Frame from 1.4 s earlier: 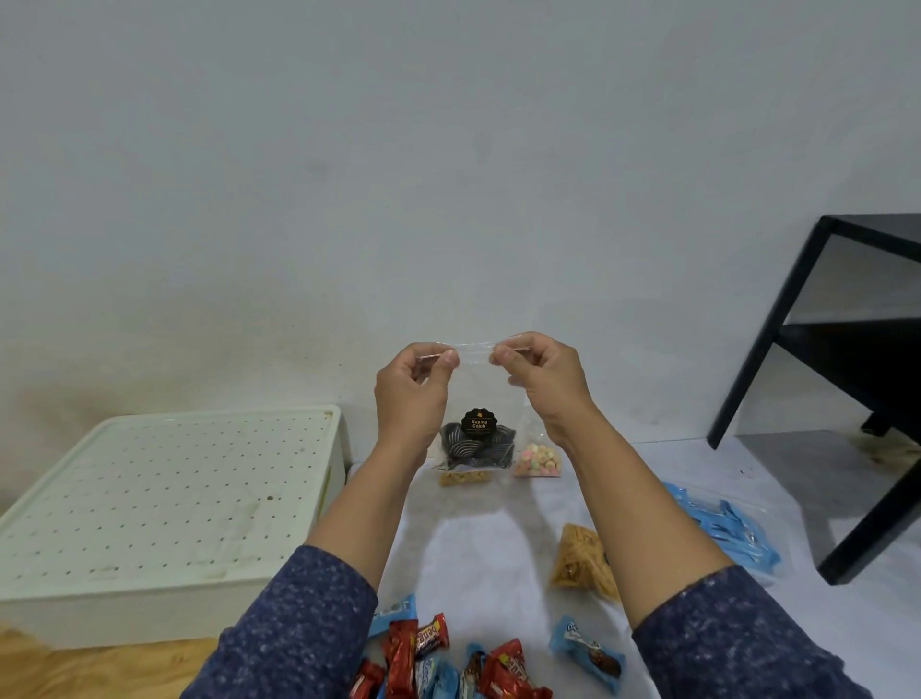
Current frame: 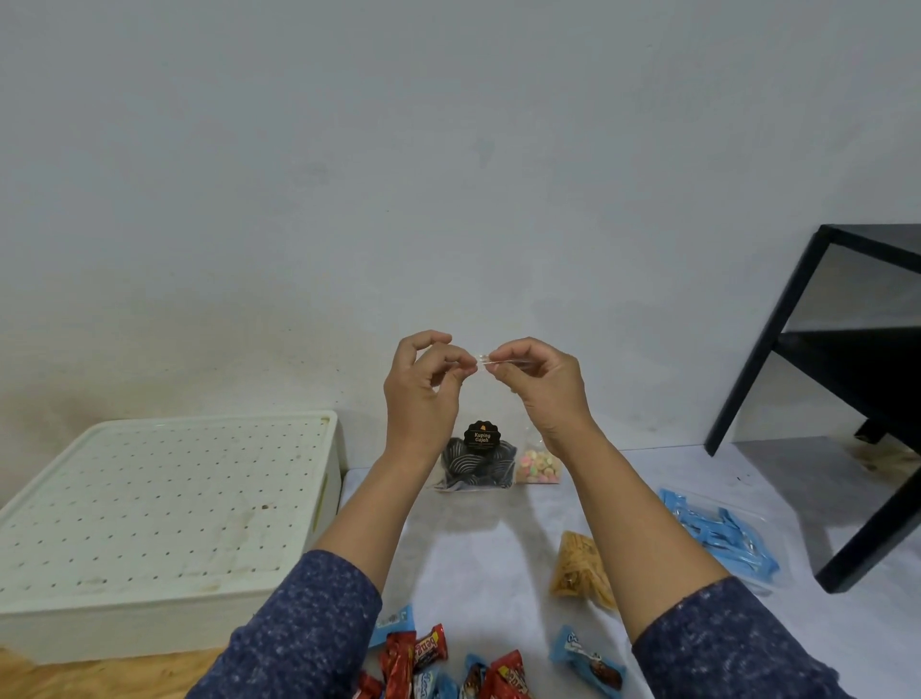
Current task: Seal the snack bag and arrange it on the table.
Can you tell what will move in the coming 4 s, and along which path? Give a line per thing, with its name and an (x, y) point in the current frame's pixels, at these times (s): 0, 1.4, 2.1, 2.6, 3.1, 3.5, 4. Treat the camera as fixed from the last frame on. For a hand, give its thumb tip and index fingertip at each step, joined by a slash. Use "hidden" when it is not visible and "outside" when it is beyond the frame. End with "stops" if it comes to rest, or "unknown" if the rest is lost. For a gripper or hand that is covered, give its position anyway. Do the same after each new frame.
clear bag of dark cookies: (479, 444) (458, 476) (468, 493) stops
clear bag of orange snack sticks: (581, 569) (581, 569) (581, 569) (581, 569) (592, 555) (599, 532) (545, 485)
left hand: (459, 369)/(471, 365) (443, 465)/(444, 447) (464, 457)/(448, 421) (564, 559)/(563, 506) (617, 620)/(626, 572) (607, 541)/(606, 544) (515, 446)/(527, 444)
right hand: (486, 366)/(491, 359) (480, 453)/(467, 446) (523, 454)/(526, 422) (632, 584)/(645, 538) (675, 614)/(652, 566) (629, 538)/(622, 532) (572, 432)/(573, 430)

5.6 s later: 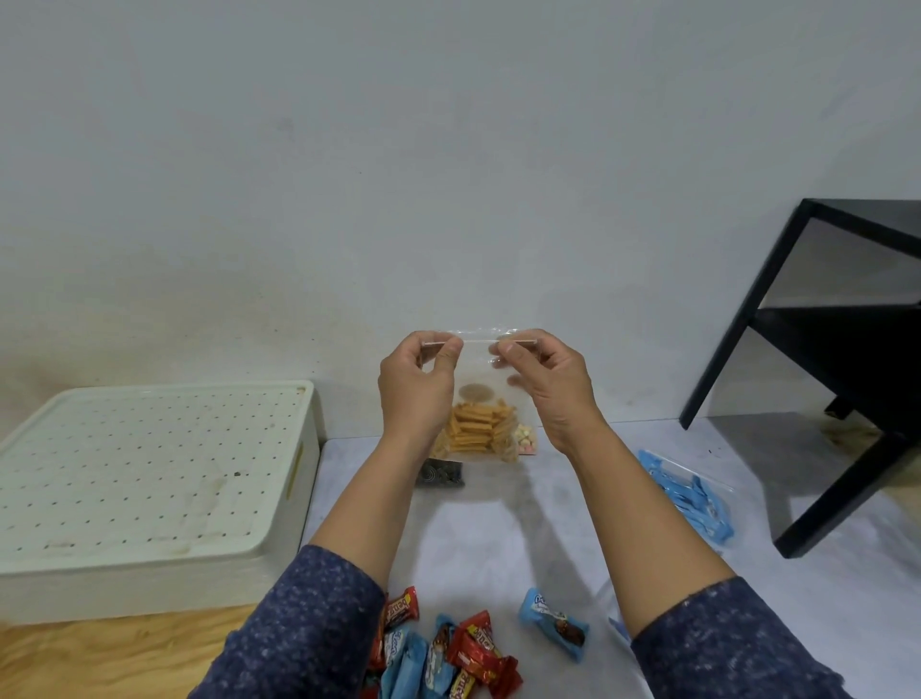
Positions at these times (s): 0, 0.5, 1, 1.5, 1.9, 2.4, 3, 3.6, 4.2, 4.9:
clear bag of orange snack sticks: (478, 417) (486, 430) (486, 432) (454, 441) (431, 456) (456, 471) (541, 476) (525, 437) (510, 444) (510, 444)
left hand: (455, 334)/(457, 339) (478, 353)/(468, 349) (477, 356)/(451, 342) (440, 362)/(450, 361) (418, 382)/(433, 382) (442, 382)/(447, 379) (515, 447)/(532, 437) (506, 429)/(490, 399) (387, 432)/(348, 432) (156, 580)/(98, 562)
right hand: (499, 344)/(501, 347) (498, 358)/(499, 359) (487, 365)/(490, 365) (462, 367)/(467, 346) (451, 391)/(442, 381) (481, 431)/(458, 414) (558, 449)/(547, 440) (545, 411)/(532, 394) (494, 421)/(500, 398) (268, 524)/(289, 485)

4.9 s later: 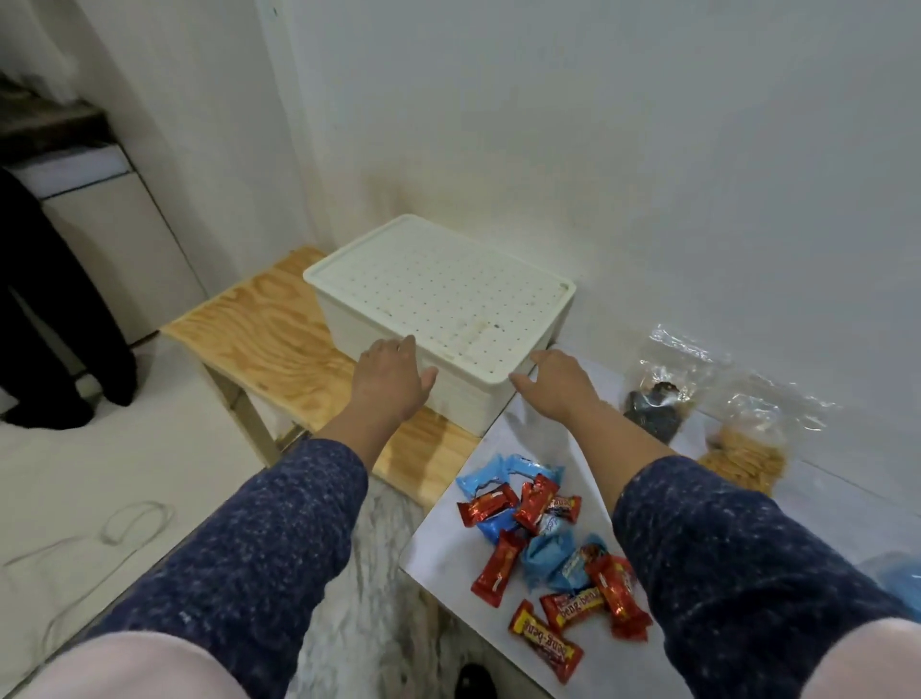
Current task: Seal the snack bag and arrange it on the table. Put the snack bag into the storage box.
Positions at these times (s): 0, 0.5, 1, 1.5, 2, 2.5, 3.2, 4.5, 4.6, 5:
white perforated box lid: (439, 293) (440, 294) (441, 271) (353, 243) (229, 280) (275, 328) (270, 321) (297, 329) stops
left hand: (435, 363)/(407, 332) (438, 336)/(412, 335) (430, 293)/(399, 279) (317, 294)/(264, 261) (190, 313)/(138, 297) (242, 335)/(210, 320) (197, 311)/(188, 292) (569, 425)/(557, 387) (593, 438)/(579, 399) (655, 412)/(641, 378)
right hand: (511, 372)/(532, 354) (512, 346)/(531, 324) (466, 307)/(493, 270) (331, 308)/(381, 244) (209, 324)/(253, 277) (254, 345)/(296, 318) (244, 343)/(281, 327) (655, 523)/(716, 512) (678, 531)/(740, 521) (728, 504)/(778, 481)

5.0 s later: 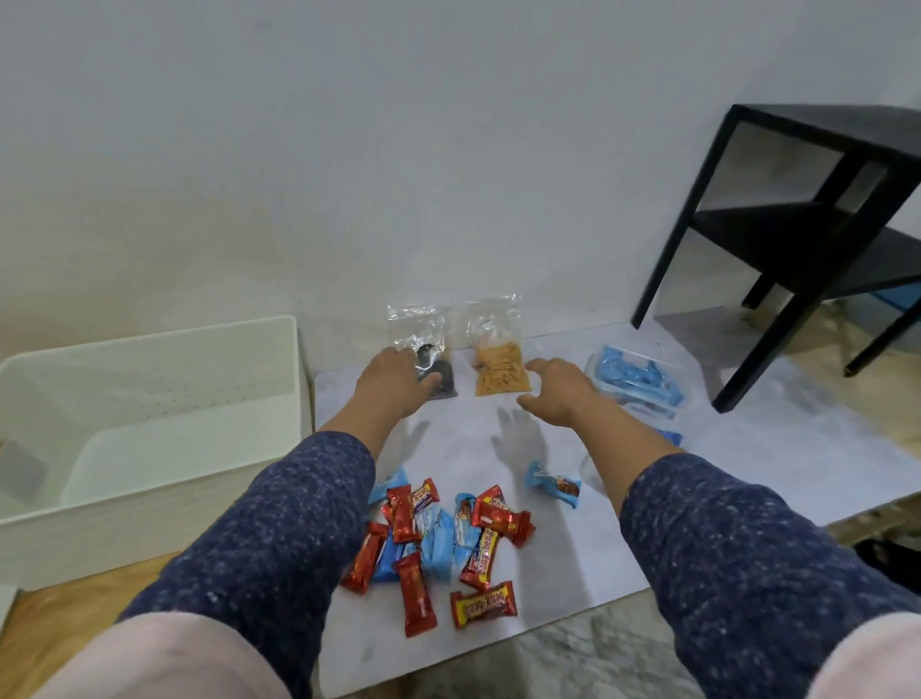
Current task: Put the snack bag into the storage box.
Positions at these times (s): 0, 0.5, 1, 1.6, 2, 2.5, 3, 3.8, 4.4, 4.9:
clear bag of dark cookies: (429, 360) (434, 356) (432, 356) (416, 322) (277, 300) (142, 380) (198, 406) (209, 406) stops
clear bag of orange snack sticks: (499, 357) (501, 351) (493, 361) (476, 330) (353, 296) (227, 370) (254, 385) (265, 389) stops
left hand: (438, 371)/(411, 353) (448, 362)/(420, 334) (447, 355)/(421, 320) (410, 310)/(411, 289) (267, 273)/(268, 248) (131, 354)/(134, 337) (178, 380)/(182, 367) (217, 295)/(205, 274) (406, 325)/(390, 310) (437, 342)/(422, 331)
right hand: (518, 396)/(530, 361) (511, 366)/(505, 340) (491, 356)/(489, 327) (469, 316)/(463, 294) (355, 272)/(345, 253) (238, 345)/(211, 335) (261, 361)/(243, 356) (290, 308)/(291, 283) (470, 332)/(470, 314) (487, 338)/(487, 328)

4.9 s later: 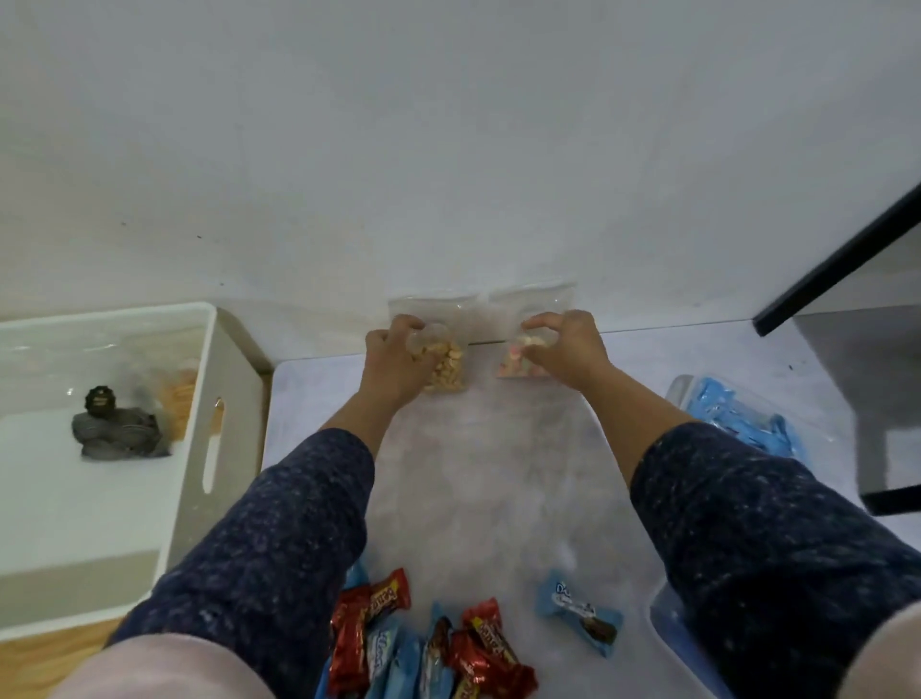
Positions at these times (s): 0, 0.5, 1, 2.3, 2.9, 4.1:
clear bag of yellow nuts: (439, 356) (445, 363) (238, 322) (116, 470) stops
clear bag of pastel candies: (525, 349) (517, 363) (324, 319) (168, 459) stops
left hand: (440, 352)/(422, 326) (426, 350)/(446, 326) (201, 293)/(186, 271) outside (62, 309)/(59, 272) (754, 503)/(712, 454)
right hand: (519, 352)/(522, 330) (538, 341)/(515, 320) (359, 288)/(304, 262) (136, 384)/(166, 334) (230, 369)/(306, 321) (853, 545)/(875, 493)

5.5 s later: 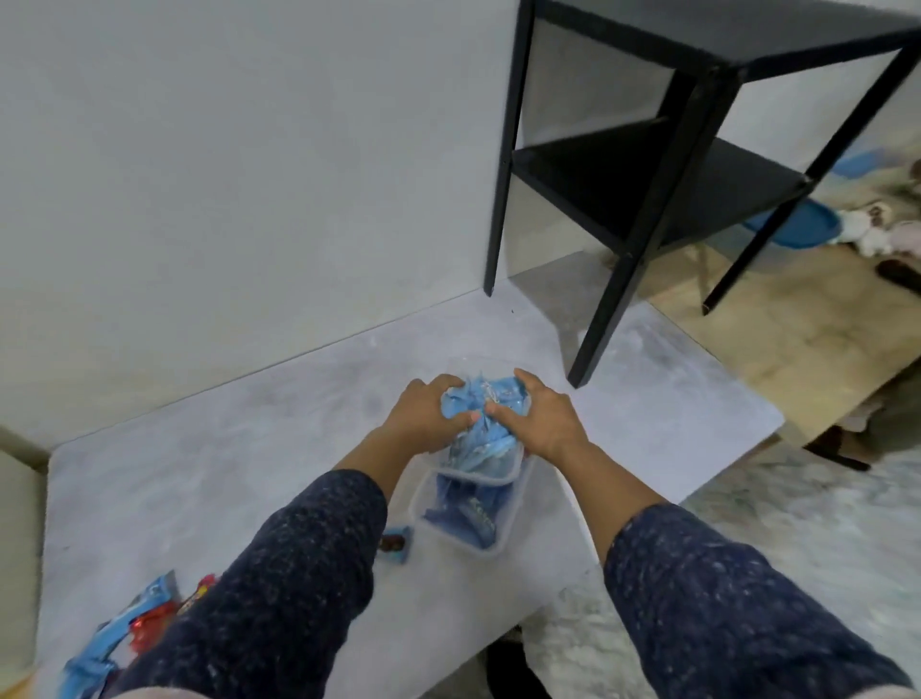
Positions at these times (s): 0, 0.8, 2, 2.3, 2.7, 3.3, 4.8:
clear tub of light blue packets: (484, 418) (429, 426) outside outside outside stops
clear tub of dark blue packets: (469, 507) (417, 530) outside outside outside hidden hidden
bunch of red and blue candy bars: (137, 631) (137, 631) (137, 631) (137, 631) (137, 631) (137, 631) (208, 638)
left hand: (476, 415)/(460, 382) (419, 450)/(386, 390) outside outside outside outside (190, 692)/(175, 660)
right hand: (487, 404)/(516, 368) (412, 470)/(443, 376) outside outside outside outside (267, 635)/(264, 592)

